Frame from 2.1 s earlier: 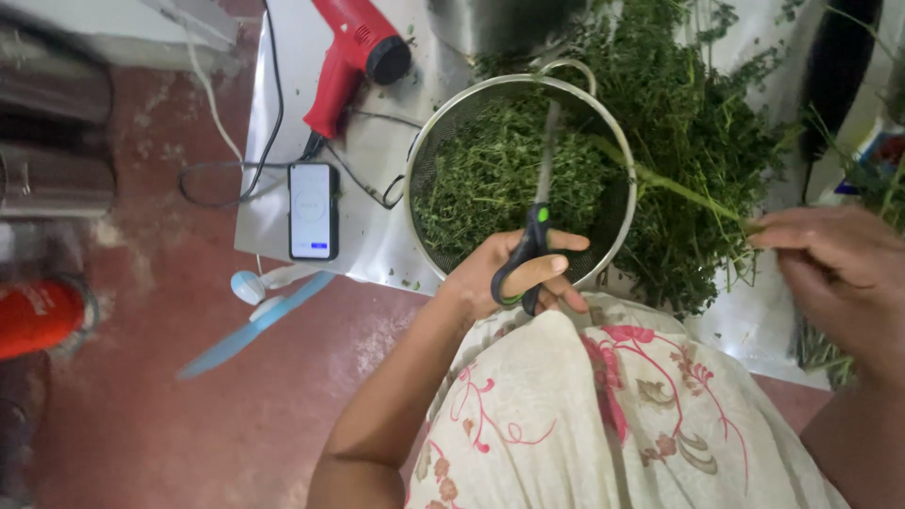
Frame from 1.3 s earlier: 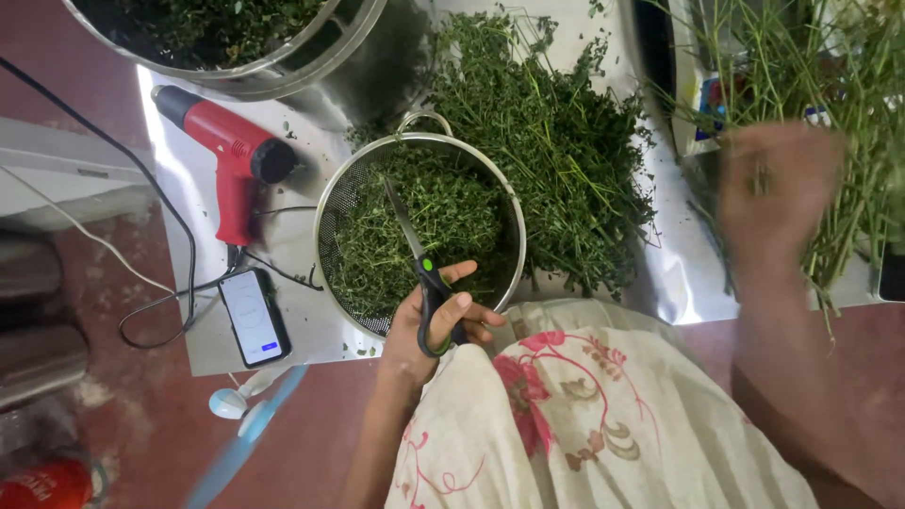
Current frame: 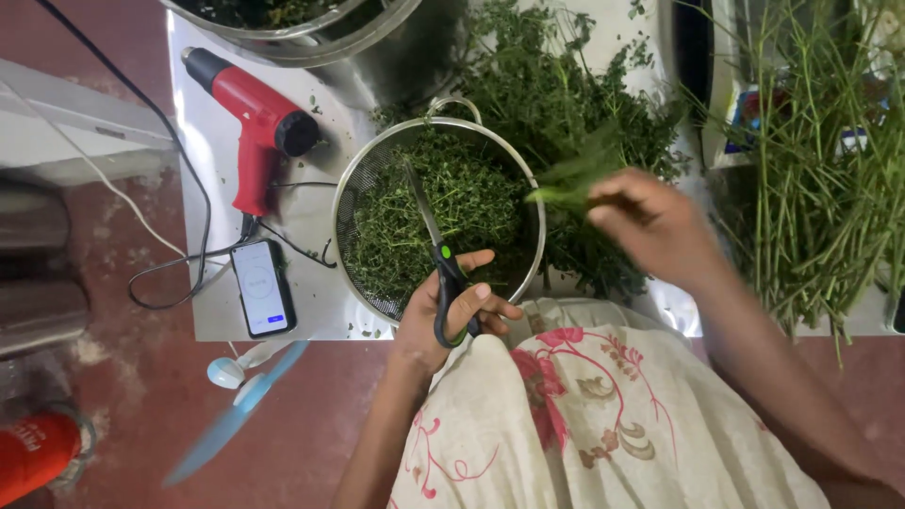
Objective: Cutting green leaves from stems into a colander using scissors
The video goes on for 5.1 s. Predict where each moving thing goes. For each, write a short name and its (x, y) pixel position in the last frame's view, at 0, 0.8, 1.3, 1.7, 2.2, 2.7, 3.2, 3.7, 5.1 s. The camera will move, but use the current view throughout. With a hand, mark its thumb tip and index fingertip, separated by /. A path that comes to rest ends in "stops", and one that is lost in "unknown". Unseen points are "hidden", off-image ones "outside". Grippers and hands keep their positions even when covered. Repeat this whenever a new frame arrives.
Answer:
black and green scissors: (444, 253) (453, 253) (451, 268) (455, 291) (442, 323) (452, 292) (445, 298) (446, 312) (432, 284)
small leafy sprig: (577, 181) (582, 219) (611, 159) (503, 180) (459, 157) (430, 172) (444, 193) (431, 225) (466, 187)
left hand: (486, 287)/(490, 258) (497, 289)/(496, 250) (495, 316)/(502, 271) (484, 343)/(497, 284) (455, 385)/(478, 335) (469, 342)/(491, 308) (462, 335)/(481, 307) (450, 363)/(471, 332) (457, 329)/(466, 295)
right hand: (595, 217)/(588, 201) (598, 225)/(599, 221) (646, 212)/(657, 192) (526, 221)/(539, 210) (478, 183)/(485, 166) (461, 199)/(464, 180) (472, 197)/(476, 187) (458, 223)/(452, 222) (484, 189)/(486, 191)

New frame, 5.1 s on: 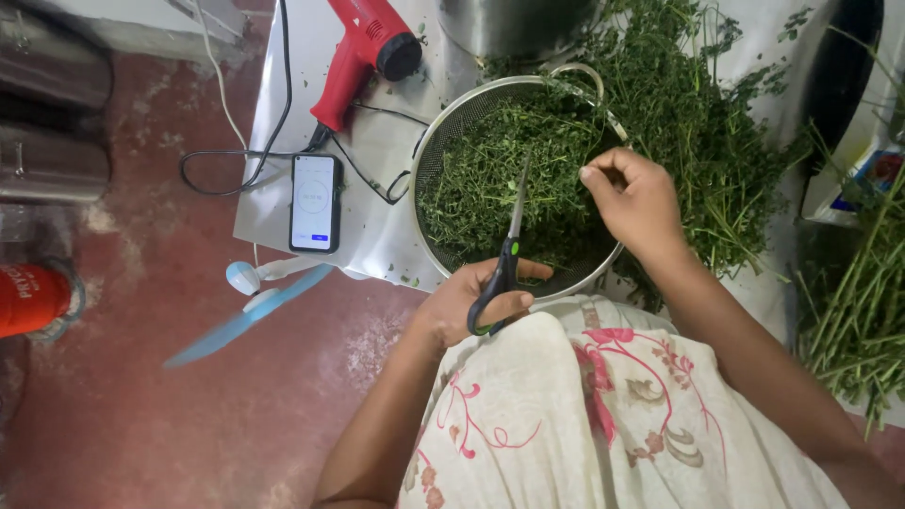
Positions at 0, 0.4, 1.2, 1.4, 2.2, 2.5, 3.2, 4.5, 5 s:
black and green scissors: (512, 247) (522, 252) (532, 261) (540, 250) (555, 262) (561, 242) (524, 230) (527, 231) (543, 228)
small leafy sprig: (568, 163) (590, 148) (583, 153) (574, 191) (600, 166) (592, 185) hidden hidden hidden
thin green stem: hidden hidden hidden hidden hidden hidden hidden (682, 234) (820, 231)
left hand: (527, 299)/(541, 269) (539, 306)/(557, 275) (525, 319)/(561, 269) (526, 305)/(560, 256) (544, 316)/(620, 301) (560, 304)/(620, 286) (531, 281)/(563, 261) (508, 267)/(574, 250) (540, 271)/(597, 250)
right hand: (586, 171)/(587, 173) (596, 183)/(599, 179) (636, 189)/(625, 185) (633, 199)/(622, 200) (634, 170)/(631, 172) (617, 194)/(614, 188) outside (721, 239)/(733, 234) outside

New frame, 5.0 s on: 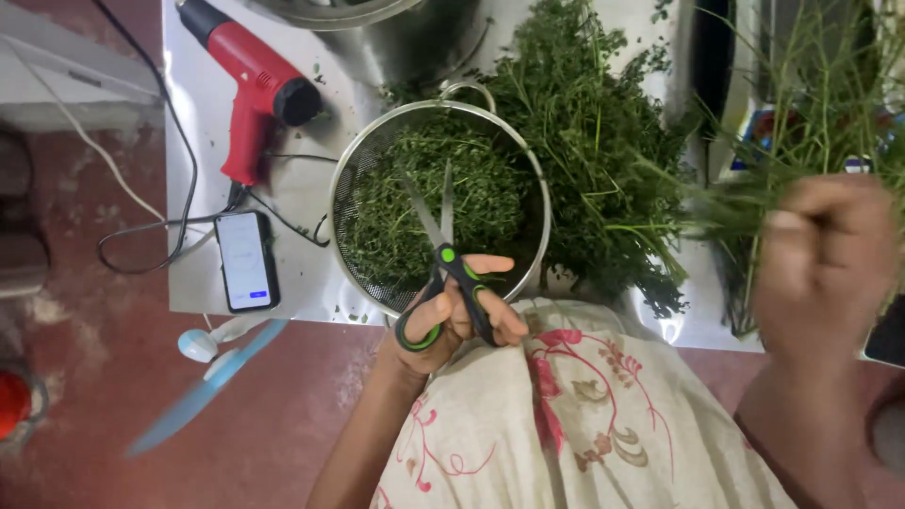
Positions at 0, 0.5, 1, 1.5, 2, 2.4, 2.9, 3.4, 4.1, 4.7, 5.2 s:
black and green scissors: (447, 256) (438, 253) (427, 235) (432, 246) (419, 254) (467, 261) (502, 257) (461, 281) (483, 241) (461, 289) (466, 244)
thin green stem: (707, 205) (775, 193) hidden hidden hidden hidden hidden hidden hidden hidden hidden
branched leafy stem: hidden hidden hidden (679, 155) (724, 51) (692, 24) (486, 106) (491, 86) (432, 152) (491, 156) (510, 194)
left hand: (447, 302)/(508, 263) (447, 307)/(502, 258) (456, 281)/(485, 231) (457, 302)/(477, 229) (454, 318)/(463, 239) (488, 339)/(515, 240) (513, 323)/(560, 270) (468, 340)/(494, 283) (511, 291)/(531, 258) (469, 356)/(520, 290) (458, 308)/(524, 281)
right hand: (789, 218)/(794, 211) (777, 206)/(768, 203) (650, 187)/(653, 183) (722, 195)/(707, 201) (869, 201)/(879, 163) (843, 115)/(813, 113) (545, 175)/(550, 166) (541, 169)/(545, 159) (499, 209)/(503, 200) (574, 205)/(578, 205) (589, 232)/(594, 235)

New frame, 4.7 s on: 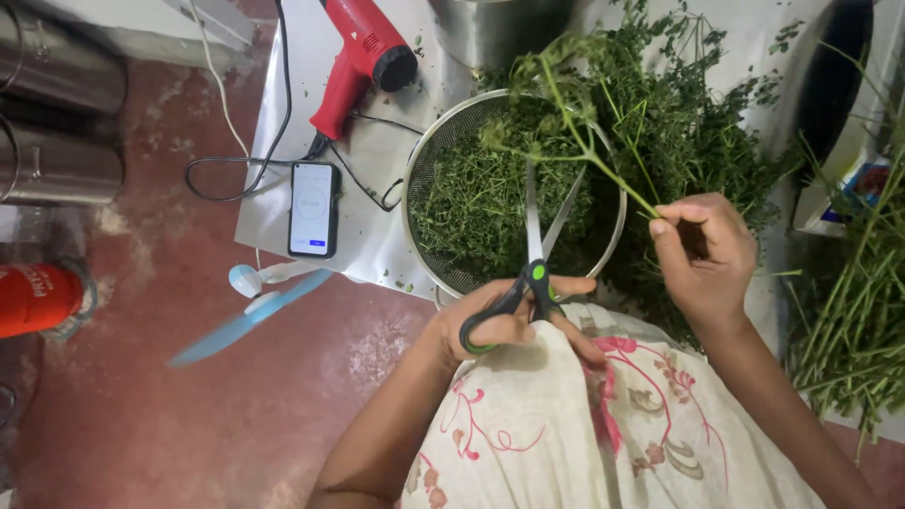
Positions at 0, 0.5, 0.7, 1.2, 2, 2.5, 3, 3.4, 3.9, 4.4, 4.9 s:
black and green scissors: (537, 271) (546, 232) (557, 232) (511, 269) (494, 234) (473, 265) (532, 267) (537, 260) (550, 263) (566, 266) (554, 268)
branched leafy stem: (587, 153) (597, 193) (609, 197) (599, 185) hidden hidden hidden hidden hidden hidden hidden
forked leafy sprig: hidden hidden hidden hidden (643, 135) (583, 128) (571, 158) (575, 161) (573, 194) (577, 196) (661, 151)
left hand: (535, 335)/(594, 285) (528, 290)/(592, 280) (550, 291)/(590, 279) (519, 315)/(536, 311) (498, 258)/(531, 252) (455, 302)/(531, 276) (527, 316)/(591, 307) (535, 309)/(600, 304) (539, 321)/(611, 304) (586, 336)/(631, 291) (577, 332)/(601, 295)
right hand: (661, 216)/(665, 217) (671, 246)/(675, 250) (681, 249)/(678, 255) (664, 235)/(662, 204) (775, 160)/(749, 135) (613, 148)/(612, 148) (595, 195)/(600, 189) (620, 184)/(608, 169) (629, 199)/(623, 187) (632, 214)/(622, 199) (719, 172)/(727, 148)

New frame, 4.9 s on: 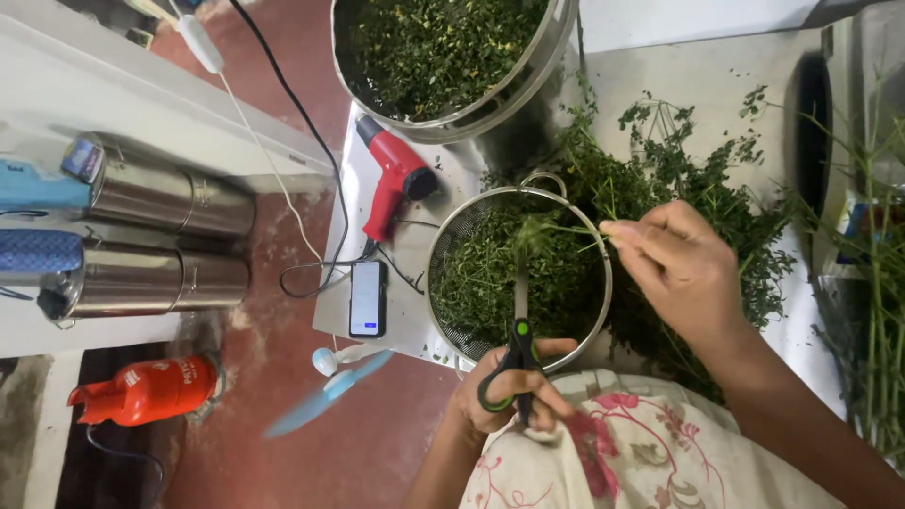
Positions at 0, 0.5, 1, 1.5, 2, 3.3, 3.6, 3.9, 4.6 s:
black and green scissors: (522, 328) (534, 299) (505, 310) (519, 309) (523, 313) (623, 295) (614, 283) (626, 279) (450, 261)
forked leafy sprig: (563, 230) (555, 263) hidden hidden hidden hidden hidden hidden hidden
long thick green stalk: hidden hidden hidden (675, 311) (745, 234) (837, 267) (799, 266) (754, 263) outside
bunch of leafy side sprigs: hidden hidden hidden hidden hidden (665, 261) (660, 274) (647, 296) (613, 299)
left hand: (541, 382)/(572, 349) (535, 356)/(598, 295) (531, 350)/(552, 319) (547, 354)/(569, 323) (552, 361)/(577, 334) (658, 349)/(659, 323) (658, 332)/(650, 301) (663, 317)/(644, 294) (499, 290)/(494, 279)
right hand: (618, 239)/(607, 223) (590, 258)/(582, 248) (673, 257)/(668, 227) (665, 321)/(679, 319) (720, 256)/(721, 259) (834, 264)/(827, 265) (773, 272)/(777, 270) (729, 279)/(738, 276) outside

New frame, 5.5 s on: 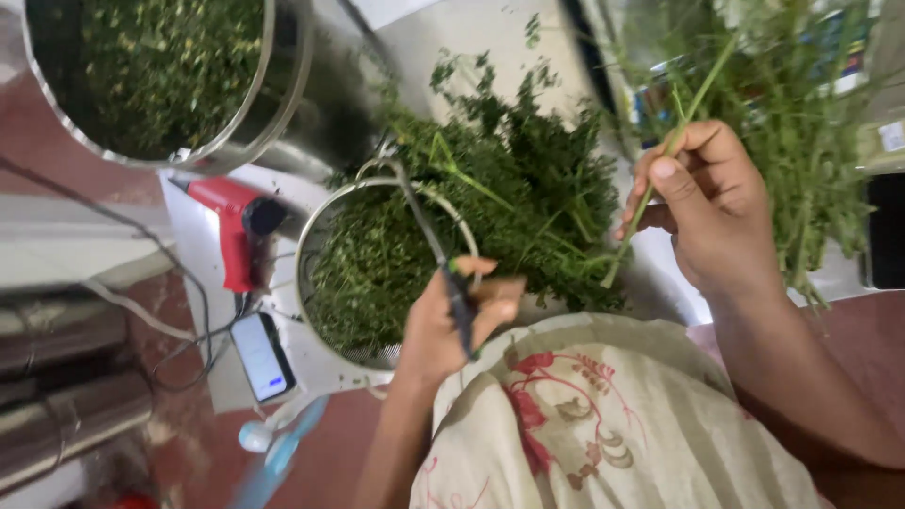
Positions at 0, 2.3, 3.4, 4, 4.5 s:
black and green scissors: (451, 267) (352, 288) (319, 373) (322, 347) (350, 392)
bunch of leafy side sprigs: (544, 276) (420, 288) (386, 249) (365, 276) (368, 229)
left hand: (516, 309)/(494, 269) (404, 300)/(402, 261) (325, 423)/(382, 359) (302, 386)/(387, 339) (357, 449)/(400, 385)
right hand: (656, 160)/(668, 165) (589, 208)/(575, 212) (437, 250)/(432, 249) (427, 276)/(419, 275) (428, 223)/(419, 221)

